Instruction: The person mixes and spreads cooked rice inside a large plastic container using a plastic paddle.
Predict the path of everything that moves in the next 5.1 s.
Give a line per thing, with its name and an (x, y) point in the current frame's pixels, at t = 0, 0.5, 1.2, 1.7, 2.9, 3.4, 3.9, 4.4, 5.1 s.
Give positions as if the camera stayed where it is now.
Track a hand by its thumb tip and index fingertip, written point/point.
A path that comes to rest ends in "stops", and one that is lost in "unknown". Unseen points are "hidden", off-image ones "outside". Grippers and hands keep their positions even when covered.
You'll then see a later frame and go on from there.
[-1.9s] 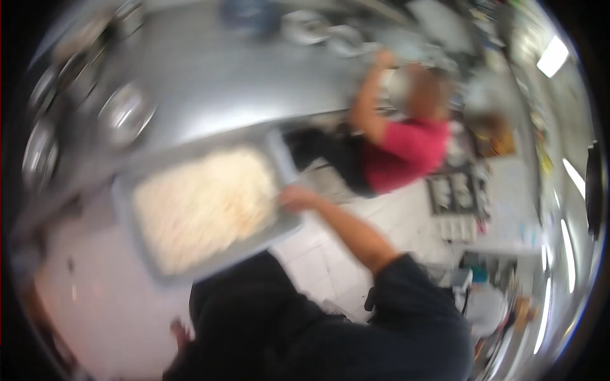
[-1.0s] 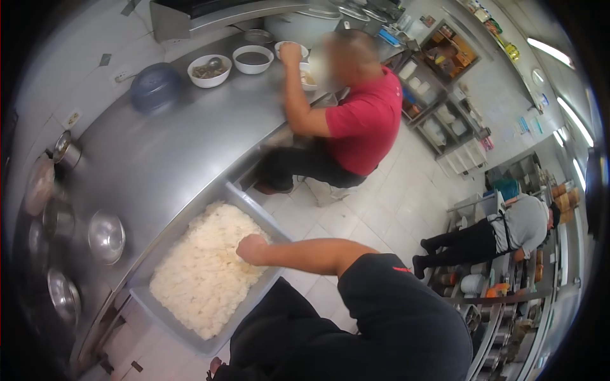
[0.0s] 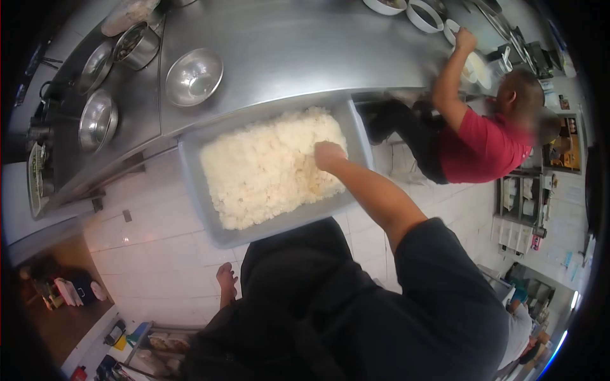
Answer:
white plastic rice paddle: (327, 157) (322, 144) (310, 157) (303, 167) hidden (328, 171) (329, 173) (330, 175) (324, 160)
left hand: (229, 261)/(228, 259) (229, 257)/(230, 256) (199, 222)/(199, 219) (207, 211)/(199, 212) stops
right hand: (323, 157)/(320, 151) (341, 146)/(338, 143) (325, 156)/(321, 151) (313, 181)/(311, 169) (321, 173)/(319, 172) (344, 187)/(342, 177) (319, 180)/(318, 178) (352, 180)/(348, 173) (334, 180)/(334, 165)

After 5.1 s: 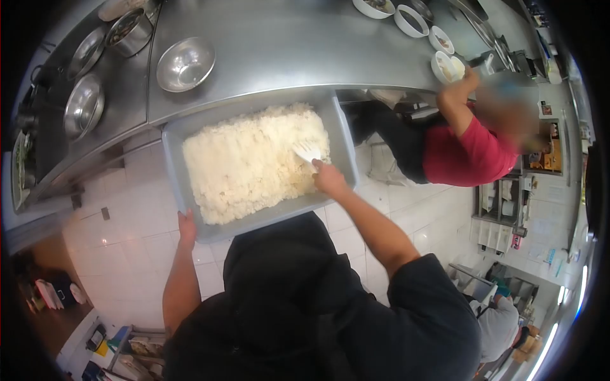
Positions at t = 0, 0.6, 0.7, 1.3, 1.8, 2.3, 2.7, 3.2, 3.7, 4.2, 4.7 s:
white plastic rice paddle: (308, 153) (314, 149) (315, 148) (320, 143) (320, 142) (299, 156) (311, 143) (310, 163) (305, 122) (317, 133) (299, 109)
right hand: (318, 173)/(318, 159) (314, 144)/(316, 140) (312, 143)/(313, 140) (340, 157)/(332, 151) (334, 148)/(335, 145) (304, 177)/(307, 165) (327, 143)/(326, 144) (323, 181)/(323, 168) (312, 138)/(313, 133) (328, 141)/(324, 133) (312, 105)/(313, 103)

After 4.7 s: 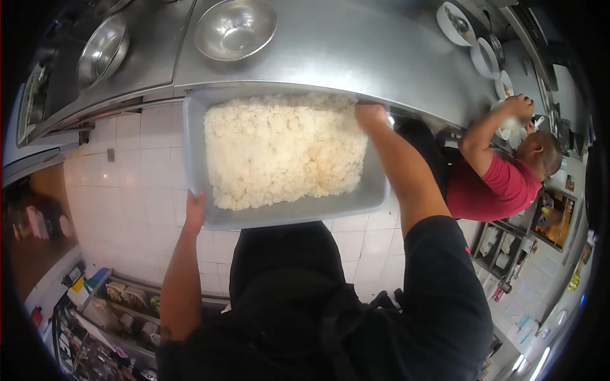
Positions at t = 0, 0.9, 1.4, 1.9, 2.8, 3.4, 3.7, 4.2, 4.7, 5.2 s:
white plastic rice paddle: (349, 110) (357, 135) (341, 113) (313, 164) (322, 143) (329, 128) (311, 141) (333, 143) (340, 148) (309, 153)
right hand: (364, 112)/(365, 110) (381, 146)/(381, 139) (357, 116)/(356, 112) (330, 173)/(330, 169) (334, 162)/(335, 153) (356, 138)/(345, 128) (324, 149)/(322, 141) (348, 150)/(346, 145) (355, 159)/(348, 148) (312, 171)/(314, 166)

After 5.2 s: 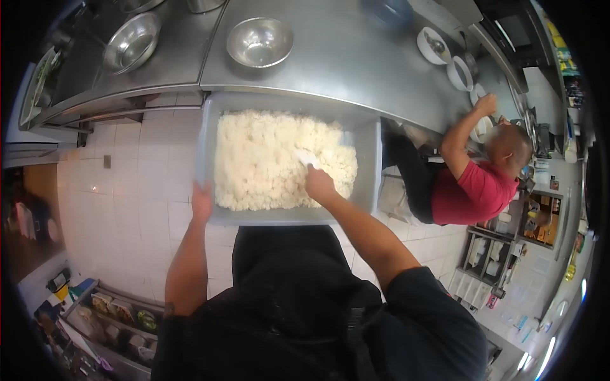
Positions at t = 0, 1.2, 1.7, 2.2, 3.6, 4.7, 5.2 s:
white plastic rice paddle: (307, 158) hidden (344, 135) (332, 163) (363, 140) (335, 138) (339, 135)
left hand: (208, 179)/(197, 175) (208, 183)/(195, 180) (208, 180)/(199, 177) (209, 182)/(202, 177) (206, 159)/(194, 157) (205, 153)/(191, 155) (205, 152)/(195, 157)
right hand: (310, 174)/(311, 170) (320, 152)/(318, 151) (357, 147)/(351, 140) (343, 184)/(344, 170) (371, 154)/(370, 144) (338, 160)/(341, 144) (346, 152)/(345, 147)

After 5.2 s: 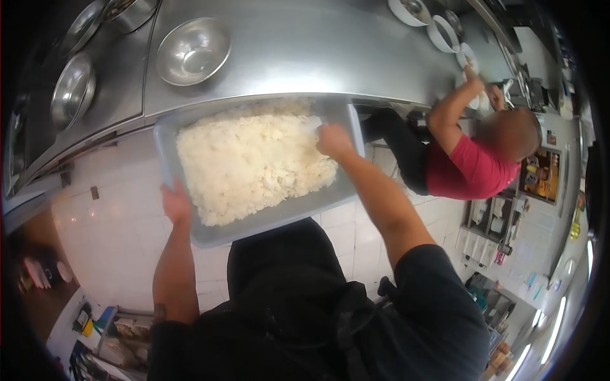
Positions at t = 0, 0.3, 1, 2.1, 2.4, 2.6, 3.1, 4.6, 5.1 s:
white plastic rice paddle: (314, 126) (335, 143) (329, 116) (316, 130) (317, 126) (320, 124) hidden (316, 142) (317, 129)
right hand: (323, 143)/(322, 138) (344, 164)/(344, 155) (336, 133)/(339, 123) (332, 151)/(330, 136) (327, 131)/(330, 124) (327, 136)/(331, 134) (319, 133)/(321, 129) (336, 168)/(327, 146) (330, 148)/(327, 133)

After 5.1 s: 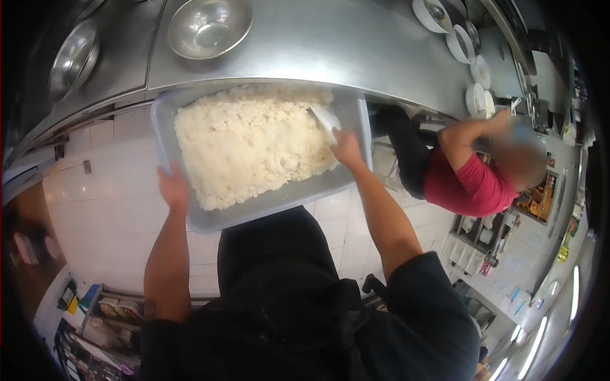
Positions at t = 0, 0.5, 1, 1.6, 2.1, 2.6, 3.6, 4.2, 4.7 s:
white plastic rice paddle: (326, 120) (333, 126) (345, 135) (317, 135) (330, 136) (344, 137) hidden (321, 124) (328, 111)
right hand: (337, 141)/(336, 126) (339, 139)/(337, 136) (352, 158)/(355, 141) (321, 153)/(327, 137) (335, 125)/(332, 120) (361, 157)/(357, 143) (330, 136)/(329, 130) (334, 136)/(333, 128) (347, 117)/(344, 116)

